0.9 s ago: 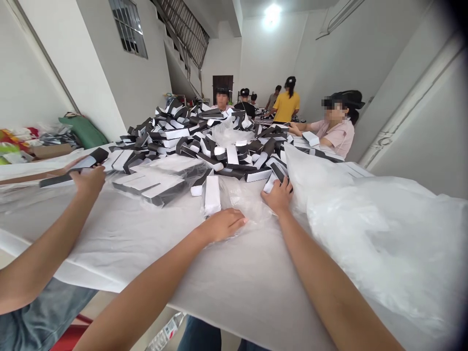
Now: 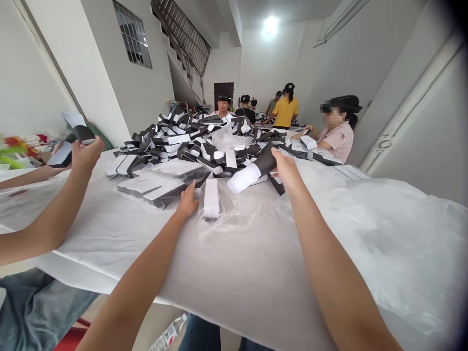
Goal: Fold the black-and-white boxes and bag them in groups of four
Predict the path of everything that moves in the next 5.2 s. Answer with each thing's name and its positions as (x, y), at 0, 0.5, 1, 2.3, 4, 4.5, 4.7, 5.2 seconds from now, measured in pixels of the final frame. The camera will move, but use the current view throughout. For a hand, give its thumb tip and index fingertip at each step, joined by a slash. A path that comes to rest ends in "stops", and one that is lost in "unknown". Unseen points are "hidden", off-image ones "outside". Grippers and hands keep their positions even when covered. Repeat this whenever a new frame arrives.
black-and-white box: (252, 171) (289, 160) (304, 126) (238, 164) hidden (242, 204) (235, 203) (228, 195)
black-and-white box: (200, 182) (205, 183) (217, 170) (232, 192) hidden (240, 216) (237, 213) (231, 207)
clear plastic bag: (230, 210) (230, 210) (230, 210) (230, 210) hidden (225, 201) (225, 198) (225, 191)
left hand: (201, 197)/(196, 180) (208, 191)/(196, 186) (208, 184)/(201, 168) (214, 183)/(218, 178) unknown
right hand: (272, 148)/(267, 158) (314, 130)/(306, 144) (331, 125)/(327, 119) (254, 194)/(246, 159) unknown

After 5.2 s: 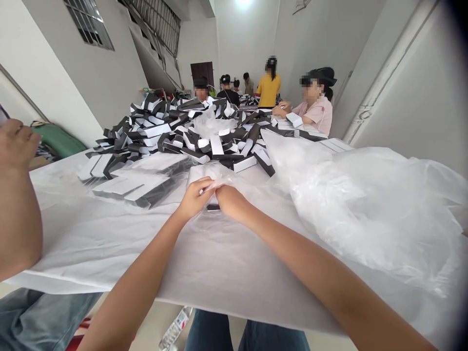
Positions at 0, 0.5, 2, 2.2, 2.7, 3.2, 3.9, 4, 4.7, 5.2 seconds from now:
black-and-white box: (218, 185) (213, 180) (217, 175) (215, 177) (215, 177) (215, 177) (215, 177) (215, 177) hidden hidden
black-and-white box: (245, 164) (245, 164) (245, 164) (245, 164) (250, 167) (244, 169) (235, 170) (235, 169) (186, 169) (195, 179)
black-and-white box: hidden hidden hidden hidden hidden hidden hidden hidden (209, 162) (215, 182)
clear plastic bag: (213, 182) (213, 183) (220, 182) (222, 187) (223, 189) (224, 188) (209, 188) (210, 191) hidden hidden
left hand: (218, 187)/(215, 197) (212, 184)/(210, 194) (205, 193)/(216, 190) (212, 207)/(219, 204) (223, 205)/(223, 204) (216, 189)/(221, 193) (216, 197)/(215, 206) (217, 198)/(215, 208) (189, 169)/(210, 185) (199, 178)/(208, 181)
right hand: (222, 203)/(216, 202) (215, 203)/(218, 200) (215, 211)/(206, 203) (239, 158)/(229, 155) (263, 177)/(260, 169) (246, 176)/(241, 171) (229, 176)/(231, 171) (232, 179)/(232, 175) (190, 202)/(189, 202) (206, 184)/(185, 184)

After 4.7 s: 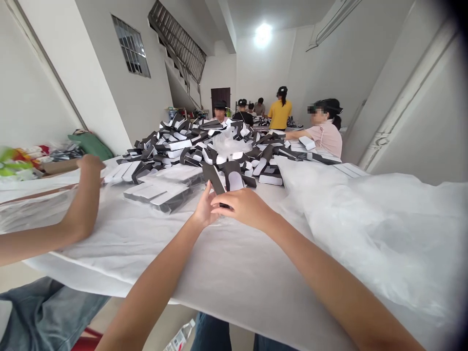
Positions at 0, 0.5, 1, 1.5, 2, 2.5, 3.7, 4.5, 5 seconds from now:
black-and-white box: (214, 180) (218, 190) (219, 191) (216, 190) (223, 196) (222, 194) (218, 188) (223, 202) (217, 177)
black-and-white box: (233, 176) (236, 194) (237, 194) (253, 181) (237, 171) (228, 179) (226, 181) (228, 191) (224, 170)
left hand: (213, 181)/(229, 196) (220, 189)/(228, 193) (220, 189)/(228, 186) (220, 187)/(221, 189) (219, 188)/(229, 187) (222, 188)/(225, 181) (216, 183)/(225, 181) (220, 188)/(233, 188) (215, 182)/(223, 174)
right hand: (213, 209)/(212, 210) (228, 195)/(210, 193) (237, 176)/(232, 175) (258, 184)/(247, 163) (247, 185)/(227, 171) (229, 193)/(231, 191) (230, 192)/(231, 174) (238, 177)/(241, 160) (231, 196)/(230, 170)

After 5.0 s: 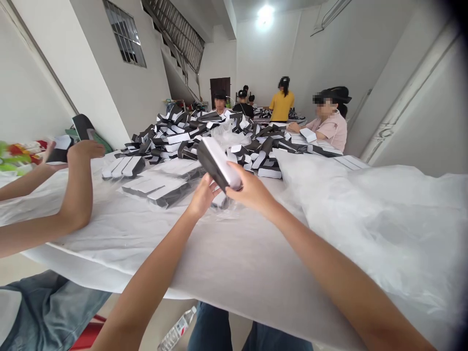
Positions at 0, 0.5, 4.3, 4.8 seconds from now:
black-and-white box: (214, 170) (262, 248) hidden hidden
black-and-white box: (221, 162) (264, 234) (236, 189) (236, 189)
clear plastic bag: (234, 205) (233, 193) (243, 197) (244, 199)
left hand: (212, 175)/(219, 167) (227, 188)/(231, 189) (260, 216)/(257, 188) (266, 223)/(270, 204)
right hand: (228, 189)/(227, 162) (298, 253)/(280, 221) (252, 211)/(251, 199) (250, 214)/(249, 209)

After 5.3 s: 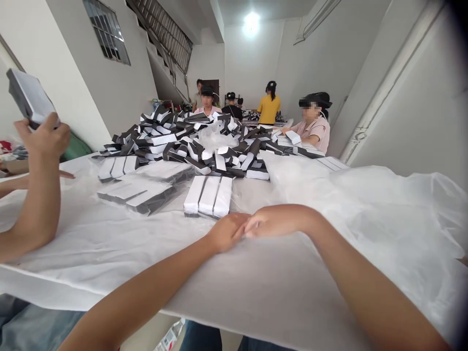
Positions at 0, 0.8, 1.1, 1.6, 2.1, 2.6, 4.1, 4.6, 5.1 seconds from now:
black-and-white box: (257, 174) (253, 173) (239, 175) (218, 193) (202, 186) (209, 189) (218, 201) (201, 200) (183, 202)
black-and-white box: hidden hidden hidden (238, 182) (225, 171) (233, 164) (217, 188) (199, 189) (189, 193)
clear plastic bag: (227, 207) (221, 203) (223, 208) (224, 224) stops
left hand: (248, 225)/(259, 222) (249, 241)/(260, 233) (250, 239)/(260, 233) (216, 188)/(229, 191) (193, 184)/(210, 181) (202, 184)/(215, 182) (228, 204)/(219, 194) (221, 195)/(215, 190) (200, 192)/(184, 176)

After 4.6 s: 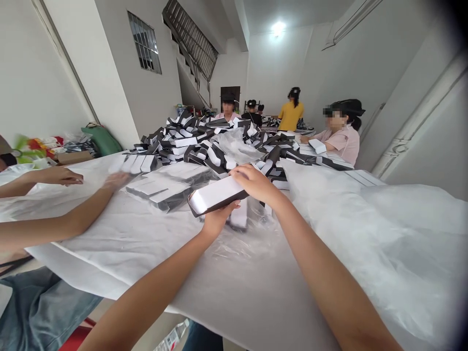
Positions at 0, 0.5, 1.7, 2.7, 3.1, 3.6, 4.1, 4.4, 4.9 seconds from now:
black-and-white box: (219, 203) (202, 203) (208, 170) (345, 258) (264, 263) (267, 243) (266, 238) (261, 239) (254, 216)
black-and-white box: (219, 192) (209, 195) (215, 163) (354, 244) (271, 252) (273, 235) (272, 229) (267, 232) (259, 211)
clear plastic bag: (240, 234) (240, 234) (240, 234) (243, 215) (246, 217) (245, 221) (247, 227) (244, 232) (239, 216)
left hand: (240, 200)/(233, 194) (219, 194)/(205, 177) (214, 184)/(211, 175) (247, 213)/(256, 213) (243, 202)/(251, 199) (239, 202)/(249, 189) (252, 218)/(264, 205) (251, 218)/(265, 208) (267, 254)/(280, 249)
right hand: (234, 172)/(228, 172) (208, 184)/(210, 167) (222, 182)/(223, 167) (390, 290)/(377, 251) (299, 306)/(285, 260) (285, 276)/(286, 239) (270, 256)/(278, 231) (265, 254)/(273, 234) (268, 242)/(265, 225)

